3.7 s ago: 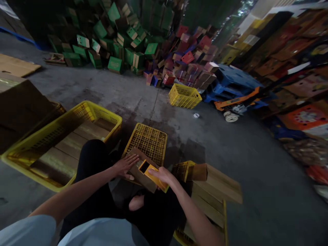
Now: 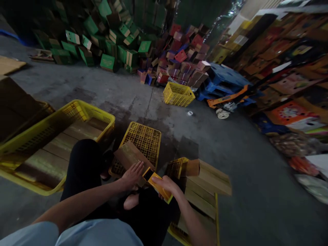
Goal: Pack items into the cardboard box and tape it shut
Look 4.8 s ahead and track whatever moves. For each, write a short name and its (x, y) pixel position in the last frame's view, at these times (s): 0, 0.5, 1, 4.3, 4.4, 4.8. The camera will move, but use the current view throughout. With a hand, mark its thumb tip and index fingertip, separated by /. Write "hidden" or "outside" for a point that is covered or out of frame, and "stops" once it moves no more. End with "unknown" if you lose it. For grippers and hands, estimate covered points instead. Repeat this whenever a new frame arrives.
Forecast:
brown cardboard box: (132, 161) (129, 155) (131, 155) hidden (134, 171) (130, 163)
orange tape dispenser: (158, 185) (154, 183) (151, 182) (165, 183) (158, 181) (150, 164)
left hand: (139, 186)/(144, 166) (134, 181)/(140, 160) (135, 183)/(141, 161) unknown

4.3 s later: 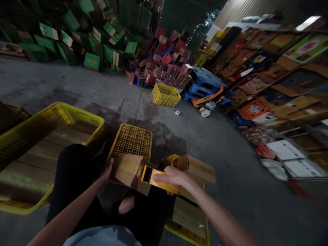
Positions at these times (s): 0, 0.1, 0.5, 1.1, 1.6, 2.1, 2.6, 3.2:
brown cardboard box: hidden (129, 172) (125, 165) (125, 161) (127, 161) stops
orange tape dispenser: (160, 180) (154, 179) (145, 163) (152, 168) (152, 168) (159, 175) (159, 179) (159, 179)
right hand: (153, 178)/(165, 187) (147, 174)/(157, 185) (139, 158)/(144, 167) (147, 163)/(154, 172) (148, 163)/(152, 172) (156, 169)/(160, 178) (155, 173)/(160, 184) (155, 173)/(159, 184)

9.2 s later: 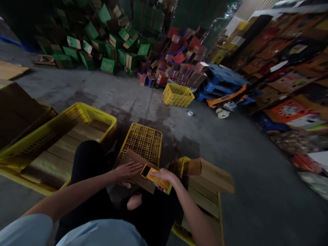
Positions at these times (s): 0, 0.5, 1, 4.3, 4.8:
orange tape dispenser: (156, 178) (162, 183) (158, 182) hidden (167, 190)
left hand: (130, 184)/(141, 168) (131, 184)/(142, 169) (130, 180)/(141, 167) (146, 197)/(153, 176) (125, 148)/(124, 151)
right hand: (151, 172)/(155, 182) (156, 177)/(161, 188) (153, 175)/(157, 186) unknown

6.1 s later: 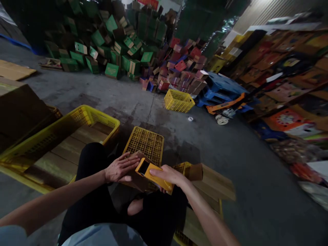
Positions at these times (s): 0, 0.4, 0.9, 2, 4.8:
brown cardboard box: (137, 172) (135, 168) (136, 168) (137, 166) (144, 179)
orange tape dispenser: (155, 176) (157, 178) (157, 179) (169, 191) (155, 180)
left hand: (132, 179)/(141, 163) (129, 173)/(137, 160) (135, 187)/(144, 164) (140, 193)/(151, 168) (134, 192)/(142, 171)
right hand: (151, 171)/(155, 180) (154, 174)/(159, 183) (155, 175)/(159, 185) (167, 187)/(170, 196) (150, 175)/(156, 184)

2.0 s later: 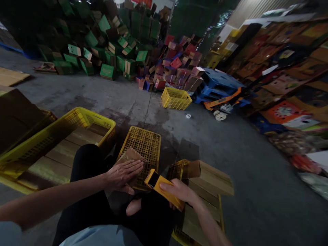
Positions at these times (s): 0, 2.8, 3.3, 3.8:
brown cardboard box: (131, 165) (140, 178) stops
orange tape dispenser: (164, 189) (150, 179) (158, 183) (154, 181)
left hand: (134, 193)/(145, 167) (130, 192)/(138, 170) (128, 189)/(136, 170) (127, 187)/(137, 170)
right hand: (161, 185)/(165, 195) (145, 175)/(152, 183) (153, 179)/(157, 188) (149, 176)/(154, 185)

